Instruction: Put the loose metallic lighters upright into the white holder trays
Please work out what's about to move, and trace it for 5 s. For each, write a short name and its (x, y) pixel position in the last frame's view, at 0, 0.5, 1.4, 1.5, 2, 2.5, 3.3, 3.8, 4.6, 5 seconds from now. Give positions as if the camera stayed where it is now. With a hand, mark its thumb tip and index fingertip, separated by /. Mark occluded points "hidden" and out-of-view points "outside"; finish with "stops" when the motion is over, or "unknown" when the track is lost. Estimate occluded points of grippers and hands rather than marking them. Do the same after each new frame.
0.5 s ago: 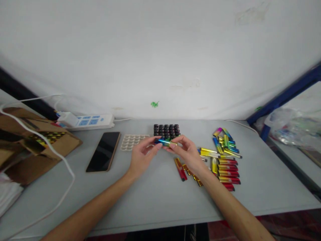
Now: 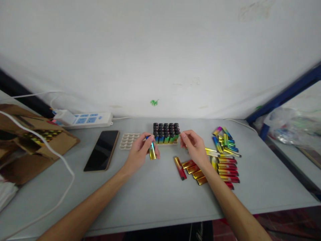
white holder tray full of lighters: (167, 134) (167, 134) (167, 134) (167, 134) (167, 134) (167, 134) (167, 134) (167, 134) (167, 133) (169, 124)
blue and gold lighter: (152, 150) (150, 143) (153, 142) (155, 143) (180, 138) (181, 136) (181, 137) (181, 137) (178, 137) (179, 128)
left hand: (155, 137)/(155, 142) (159, 139)/(150, 152) (161, 142)/(155, 142) (163, 143)/(154, 141) (179, 137)/(180, 132) (179, 137)/(182, 135) (178, 136)/(181, 134) (181, 138)/(180, 137) (161, 141)/(157, 116) (165, 132)/(159, 109)
right hand: (182, 134)/(180, 138) (182, 134)/(180, 138) (175, 143)/(178, 127) (175, 144)/(177, 127) (177, 144)/(176, 128) (187, 135)/(187, 124) (184, 138)/(183, 130) (183, 138)/(182, 132) (178, 144)/(178, 129) (177, 142)/(180, 124)

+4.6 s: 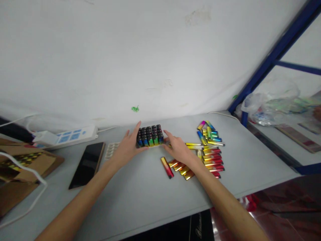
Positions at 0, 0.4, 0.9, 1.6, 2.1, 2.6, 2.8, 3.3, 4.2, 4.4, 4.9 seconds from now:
white holder tray full of lighters: (150, 137) (152, 128) stops
white holder tray: (112, 151) (112, 151) (112, 151) (153, 148) (151, 150) (144, 152) (144, 152) (144, 152) (144, 152) (144, 152) (146, 154)
blue and gold lighter: (161, 139) (162, 130) (161, 127) stops
blue and gold lighter: hidden hidden hidden (175, 144) (169, 134) (141, 150) (141, 152) (132, 152) (129, 153) (129, 152) (127, 146)
left hand: (147, 146)/(139, 122) (151, 136)/(142, 115) (139, 144)/(132, 122) (155, 155)/(155, 142) (149, 152)/(149, 139) (147, 155)/(150, 151) (148, 157)/(152, 152) (144, 151)/(143, 157) (139, 150)/(131, 161) (141, 148)/(135, 158) (133, 142)/(136, 145)
right hand: (164, 145)/(163, 131) (163, 144)/(164, 126) (171, 143)/(170, 134) (177, 148)/(180, 147) (172, 136)/(171, 135) (151, 148)/(153, 144) (151, 150)/(151, 146) (162, 140)/(159, 141) (161, 142)/(159, 143) (157, 150)/(157, 144) (154, 165)/(151, 148)

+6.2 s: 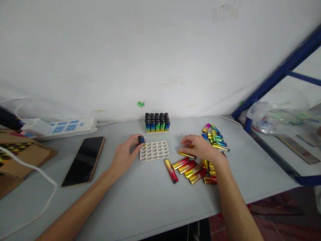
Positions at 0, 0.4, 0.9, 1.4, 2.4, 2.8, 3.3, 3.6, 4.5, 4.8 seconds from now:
silver and gold lighter: (187, 155) (182, 148) (169, 140) (148, 153) (133, 149) (134, 144) (138, 141) (141, 143) stops
left hand: (144, 144)/(142, 138) (146, 146)/(141, 135) (151, 155)/(148, 151) (145, 143)/(145, 145) (140, 147)/(133, 158) (142, 143)/(137, 147) (139, 143)/(139, 141) (143, 145)/(141, 140) (145, 147)/(140, 131) (145, 146)/(138, 129)
right hand: (180, 150)/(182, 146) (181, 150)/(181, 147) (170, 140)/(173, 140) (159, 148)/(160, 152) (164, 145)/(163, 148) (159, 157)/(159, 142) (159, 160)/(157, 142) (159, 160)/(157, 144) (187, 140)/(187, 133) (188, 144)/(189, 142)

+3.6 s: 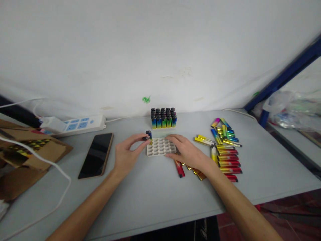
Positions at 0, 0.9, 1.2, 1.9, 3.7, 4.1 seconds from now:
silver and gold lighter: (203, 141) (203, 141) (202, 136) (181, 133) (140, 142) (133, 137)
left hand: (150, 141)/(148, 136) (152, 142)/(146, 127) (151, 142)/(144, 125) (142, 143)/(141, 140) (147, 141)/(141, 153) (141, 134)/(136, 136)
right hand: (166, 155)/(163, 140) (194, 135)/(195, 129) (196, 139)/(197, 137) (184, 130)/(184, 126) (169, 142)/(169, 145) (164, 154)/(164, 139)

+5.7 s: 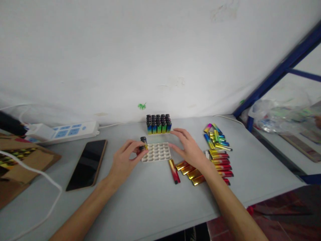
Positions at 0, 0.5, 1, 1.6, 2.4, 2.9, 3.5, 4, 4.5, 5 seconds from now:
silver and gold lighter: (187, 143) (186, 141) (171, 144) (155, 153) (142, 157) (141, 155) (135, 149) (136, 146) (143, 150) (143, 151)
left hand: (146, 149)/(145, 146) (148, 149)/(141, 146) (136, 149)/(135, 155) (153, 153)/(155, 162) (152, 154)/(146, 163) (150, 153)/(146, 161) (146, 148)/(136, 149) (141, 144)/(143, 139) (149, 152)/(148, 147) (149, 154)/(147, 149)
right hand: (170, 145)/(169, 133) (189, 143)/(190, 142) (172, 145)/(173, 141) (156, 157)/(154, 150) (171, 144)/(169, 146) (170, 146)/(168, 148) (169, 147)/(167, 148) (169, 148)/(166, 149) (172, 144)/(170, 146) (175, 141)/(173, 143)

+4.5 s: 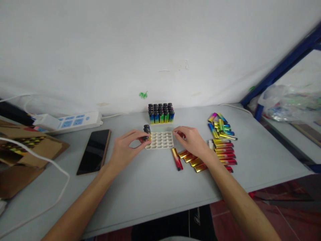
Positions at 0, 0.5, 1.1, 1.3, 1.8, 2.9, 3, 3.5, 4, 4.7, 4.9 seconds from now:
blue and gold lighter: (213, 131) (213, 131) (212, 126) (203, 128) (175, 129) (142, 145) (140, 145) (142, 140) (136, 138) (145, 138) (145, 140)
left hand: (151, 141)/(150, 137) (151, 143)/(149, 138) (150, 140)/(145, 131) (145, 137)/(141, 133) (151, 144)/(154, 146) (153, 141)/(142, 153) (151, 142)/(141, 152) (151, 138)/(147, 140) (139, 129)/(140, 133) (145, 139)/(144, 133) (147, 141)/(146, 137)
right hand: (175, 133)/(172, 135) (177, 131)/(176, 133) (209, 127)/(211, 123) (202, 128)/(200, 123) (178, 127)/(181, 125) (172, 135)/(169, 134) (172, 135)/(169, 135) (168, 140)/(167, 133) (166, 146)/(164, 131) (166, 146)/(165, 128) (167, 145)/(165, 128)

